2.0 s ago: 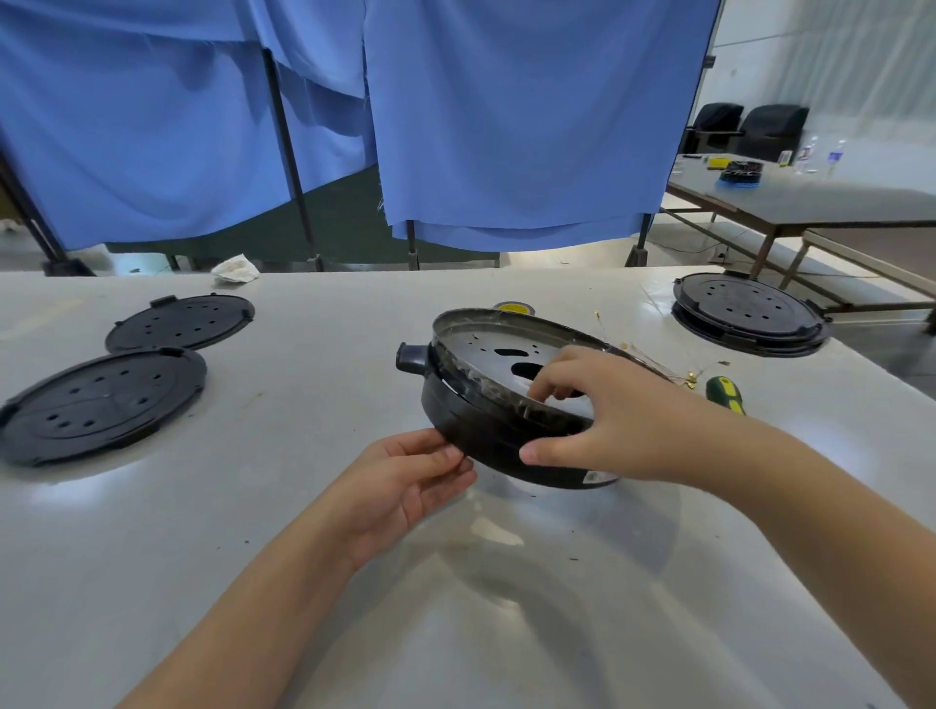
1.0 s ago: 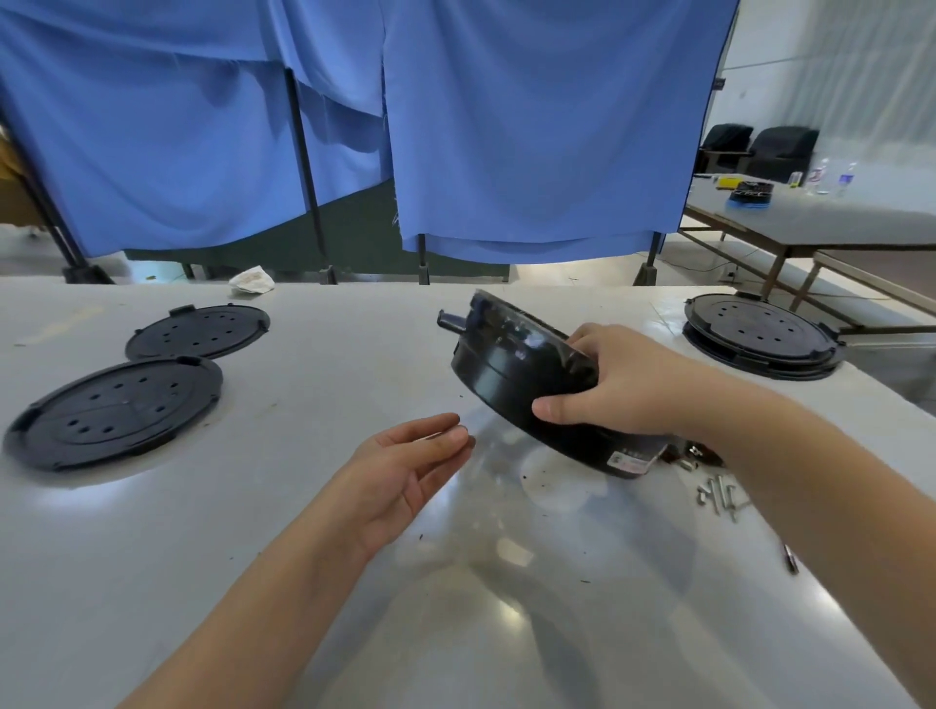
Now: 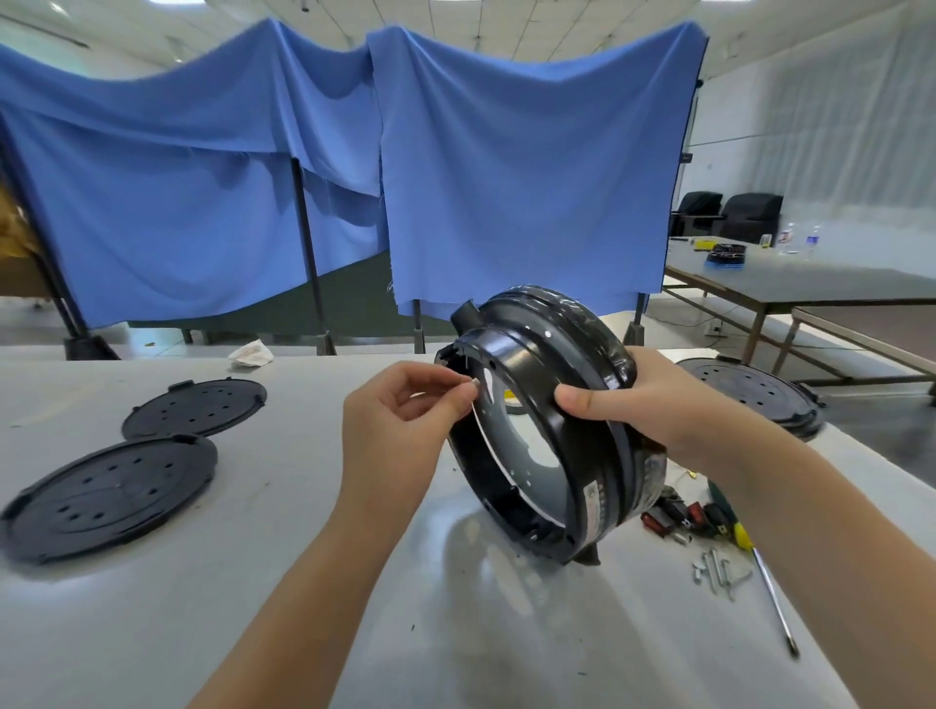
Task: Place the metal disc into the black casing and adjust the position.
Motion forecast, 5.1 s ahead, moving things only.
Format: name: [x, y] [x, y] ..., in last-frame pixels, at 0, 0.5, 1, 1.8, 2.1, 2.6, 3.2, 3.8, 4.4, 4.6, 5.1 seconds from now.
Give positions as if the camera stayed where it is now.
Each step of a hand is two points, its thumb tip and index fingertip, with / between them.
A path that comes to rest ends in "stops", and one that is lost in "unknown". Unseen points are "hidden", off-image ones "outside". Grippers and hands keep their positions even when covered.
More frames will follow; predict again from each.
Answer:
round black casing: [538, 446] [541, 456] [539, 457] [535, 463] [529, 465] [527, 466] [531, 460] [532, 460] [530, 461] [545, 458] [534, 461]
perforated metal disc: [563, 409] [553, 436] stops
small metal nut: [475, 382] [522, 371] [519, 369] hidden hidden hidden hidden [499, 380] [494, 380] [494, 377] [504, 380]
left hand: [473, 392]/[467, 381] [520, 379]/[516, 373] [518, 377]/[511, 373] [510, 400]/[493, 390] [496, 396]/[508, 395] [495, 392]/[512, 391] [505, 374]/[504, 389] [492, 388]/[497, 381] [489, 390]/[488, 388] [487, 386]/[493, 384] [500, 388]/[517, 384]
right hand: [550, 396]/[547, 382] [589, 420]/[567, 406] [583, 421]/[565, 405] [582, 432]/[562, 400] [575, 431]/[552, 399] [573, 431]/[556, 400] [576, 422]/[559, 395] [573, 421]/[558, 399] [557, 429]/[555, 399] [588, 425]/[570, 398] [582, 422]/[567, 400]

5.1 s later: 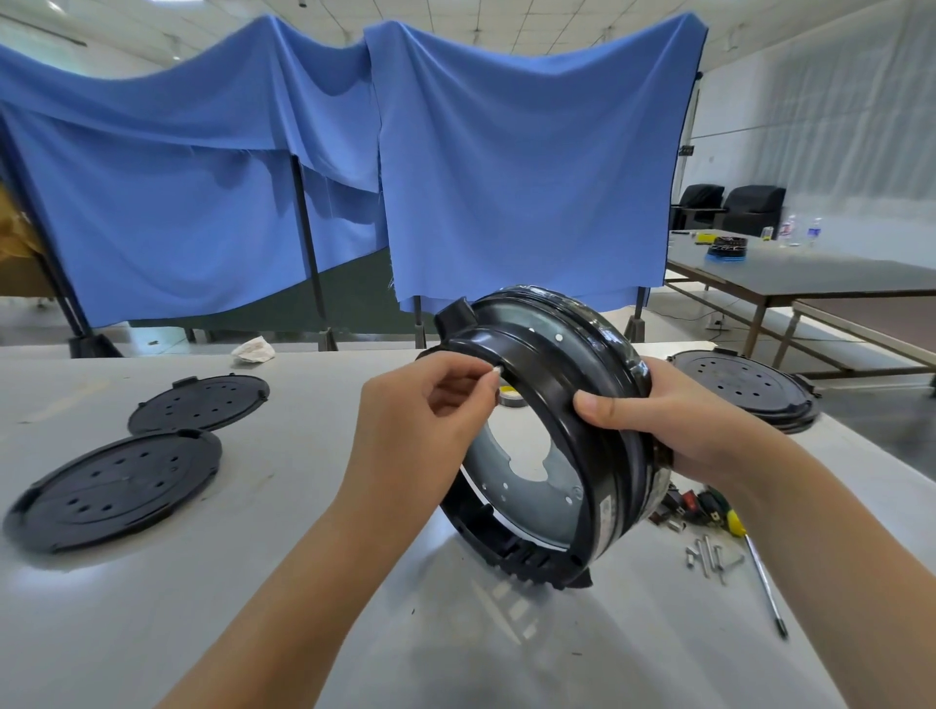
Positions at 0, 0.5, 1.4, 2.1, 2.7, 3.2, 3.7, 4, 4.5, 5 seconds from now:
round black casing: [526, 447] [527, 453] [539, 417] [535, 401] [513, 437] [521, 479] [516, 504] [530, 496] [524, 505] [529, 509]
perforated metal disc: [548, 427] [548, 429] [576, 359] [564, 351] [574, 398] [549, 451] [528, 477] [541, 464] [536, 475] [543, 480]
left hand: [494, 379]/[509, 374] [495, 374]/[496, 373] [485, 388]/[496, 378] [468, 391]/[493, 379] [477, 416]/[497, 416] [464, 478]/[478, 472] [459, 511]/[472, 518] [436, 496]/[475, 522] [445, 478]/[484, 529] [467, 515]/[481, 528]
right hand: [573, 410]/[559, 389] [559, 419]/[553, 389] [544, 411]/[538, 376] [522, 409]/[533, 369] [493, 452]/[516, 439] [468, 502]/[475, 479] [426, 547]/[460, 509] [474, 538]/[485, 537] [472, 537]/[487, 538] [475, 576]/[469, 547]

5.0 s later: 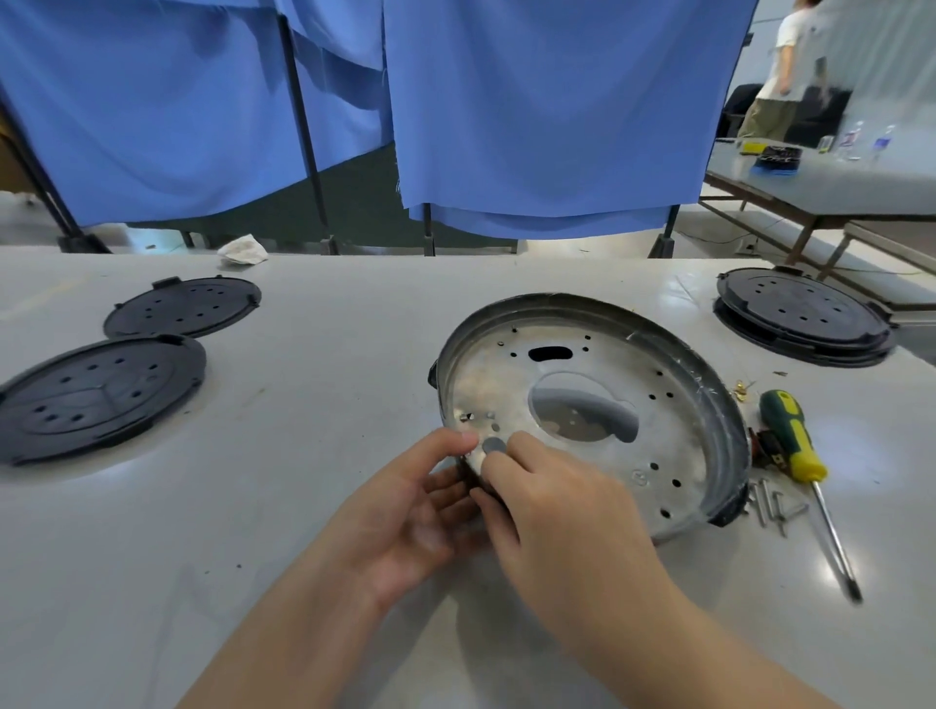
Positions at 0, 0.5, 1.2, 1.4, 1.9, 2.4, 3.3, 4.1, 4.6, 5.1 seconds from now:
round black casing: [567, 446] [590, 422] [592, 411] [585, 413] [568, 418] [568, 422] [567, 404] [577, 402] [577, 404] [573, 412]
perforated metal disc: [588, 412] [608, 399] [610, 398] [605, 398] [592, 401] [594, 404] [608, 391] [597, 375] [599, 380] [595, 388]
left hand: [492, 450]/[505, 464] [486, 460]/[498, 456] [459, 413]/[506, 431] [467, 429]/[510, 440] [444, 423]/[494, 422] [443, 422]/[491, 422] [487, 439]/[513, 430] [486, 459]/[506, 431] [488, 458]/[492, 424] [486, 431]/[502, 424]
right hand: [496, 517]/[493, 487] [489, 499]/[487, 478] [502, 491]/[520, 513] [499, 492]/[513, 513] [491, 497]/[501, 515] [492, 489]/[509, 514] [508, 463]/[540, 489] [513, 463]/[534, 493] [507, 456]/[538, 484] [507, 462]/[534, 485]

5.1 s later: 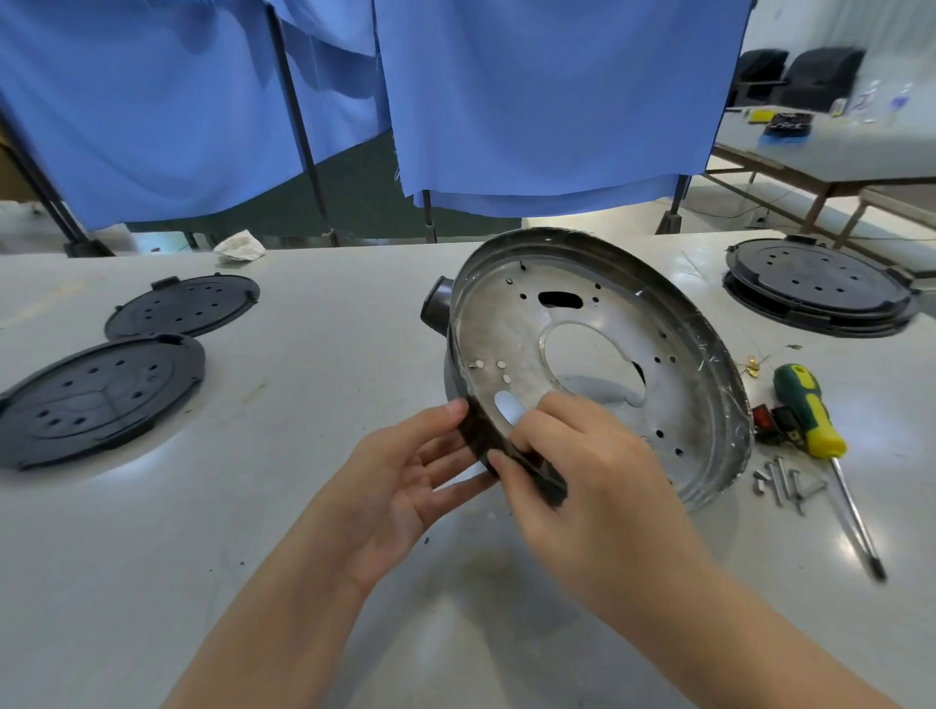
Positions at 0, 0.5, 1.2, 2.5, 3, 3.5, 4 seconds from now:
round black casing: [575, 395] [564, 424] [561, 434] [566, 424] [566, 426] [565, 415] [556, 427]
perforated metal disc: [597, 368] [573, 387] [579, 384] [572, 388] [570, 387] [571, 384] [559, 382]
left hand: [484, 418]/[502, 410] [454, 406]/[506, 459] [455, 410]/[508, 466] [491, 423]/[515, 463] [487, 415]/[515, 457] [491, 433]/[508, 465] [476, 430]/[493, 454]
right hand: [507, 449]/[535, 471] [504, 468]/[530, 481] [521, 438]/[534, 449] [502, 462]/[520, 483] [500, 455]/[522, 478] [499, 465]/[514, 484] [530, 395]/[526, 394]

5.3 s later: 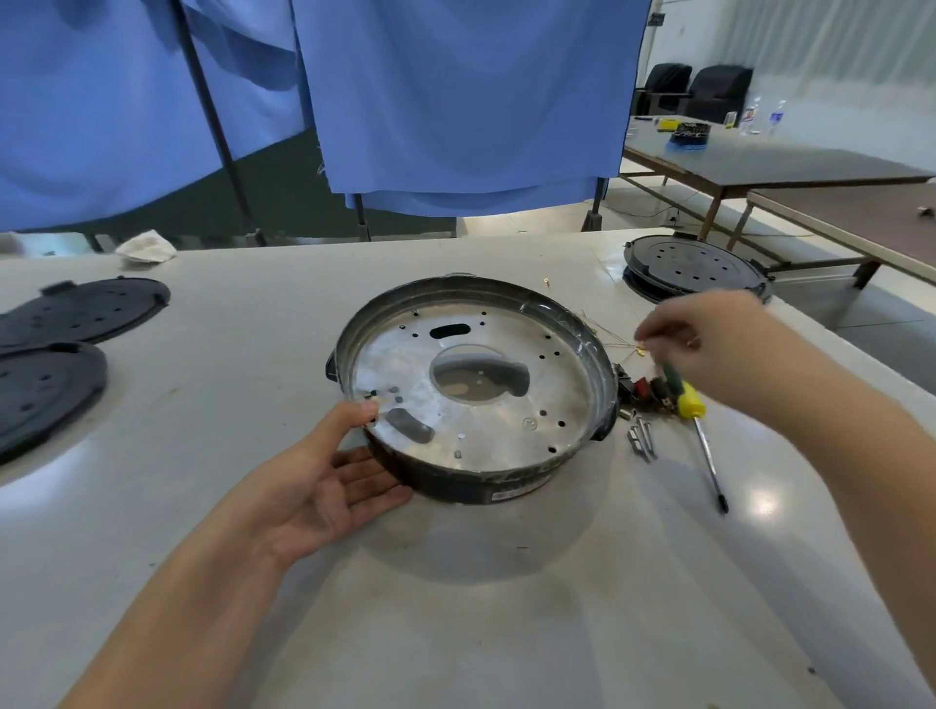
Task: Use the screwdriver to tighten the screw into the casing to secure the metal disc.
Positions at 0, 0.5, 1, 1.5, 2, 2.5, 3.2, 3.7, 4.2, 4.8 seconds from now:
green and yellow screwdriver: [692, 406] [692, 406] [692, 406] [692, 406] [692, 406] [692, 406] [692, 406] [692, 406] [694, 409] [572, 266]
silver screw: hidden [375, 393] [373, 399] [367, 405] hidden hidden [386, 419] stops
left hand: [382, 417]/[401, 448] [387, 405]/[414, 447] [371, 399]/[413, 435] [354, 381]/[411, 445] [357, 386]/[406, 449] [359, 390]/[408, 452] [382, 400]/[407, 449] [387, 410]/[409, 466] [394, 419]/[411, 467] [395, 418]/[412, 472]
right hand: [651, 340]/[632, 341] [380, 375]/[370, 373] [377, 389]/[365, 391] [371, 391]/[361, 403] [370, 403]/[361, 421] [375, 409]/[371, 416] [477, 338]/[469, 345] [635, 334]/[643, 346] [678, 387]/[695, 389] [575, 238]/[582, 192]

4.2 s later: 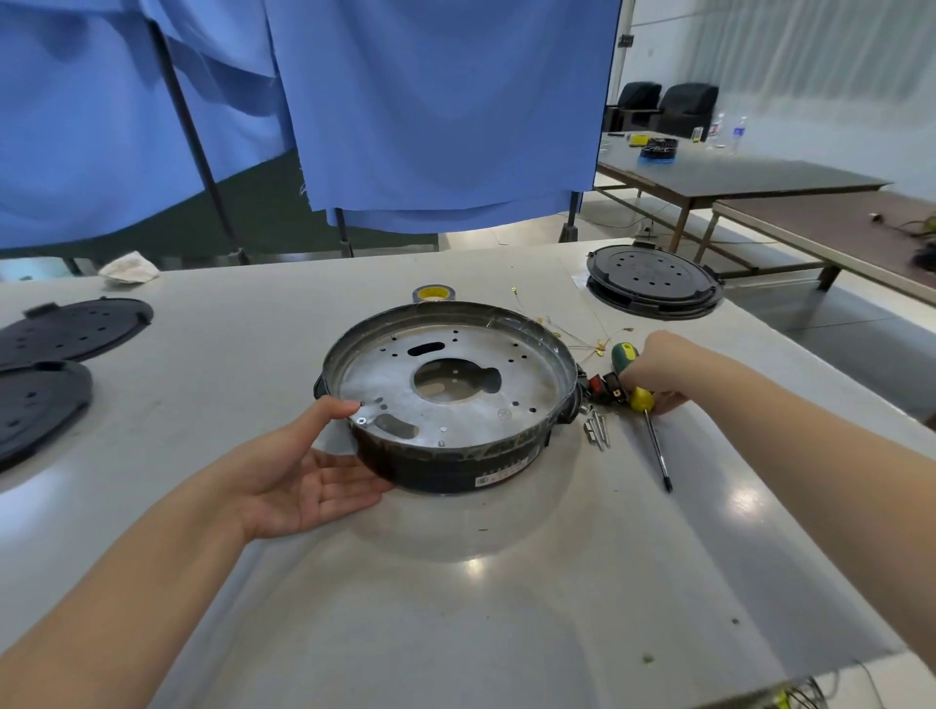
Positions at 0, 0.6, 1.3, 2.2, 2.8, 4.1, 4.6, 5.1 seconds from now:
green and yellow screwdriver: [642, 401] [517, 274] [367, 287] [360, 299] [325, 313] [359, 307] [334, 303] [332, 310]
right hand: [630, 382]/[645, 383] [522, 250]/[529, 209] [397, 260]/[403, 149] [381, 273]/[375, 160] [297, 291]/[316, 222] [395, 199]/[362, 125] [334, 203]/[337, 205] [284, 196]/[382, 189]

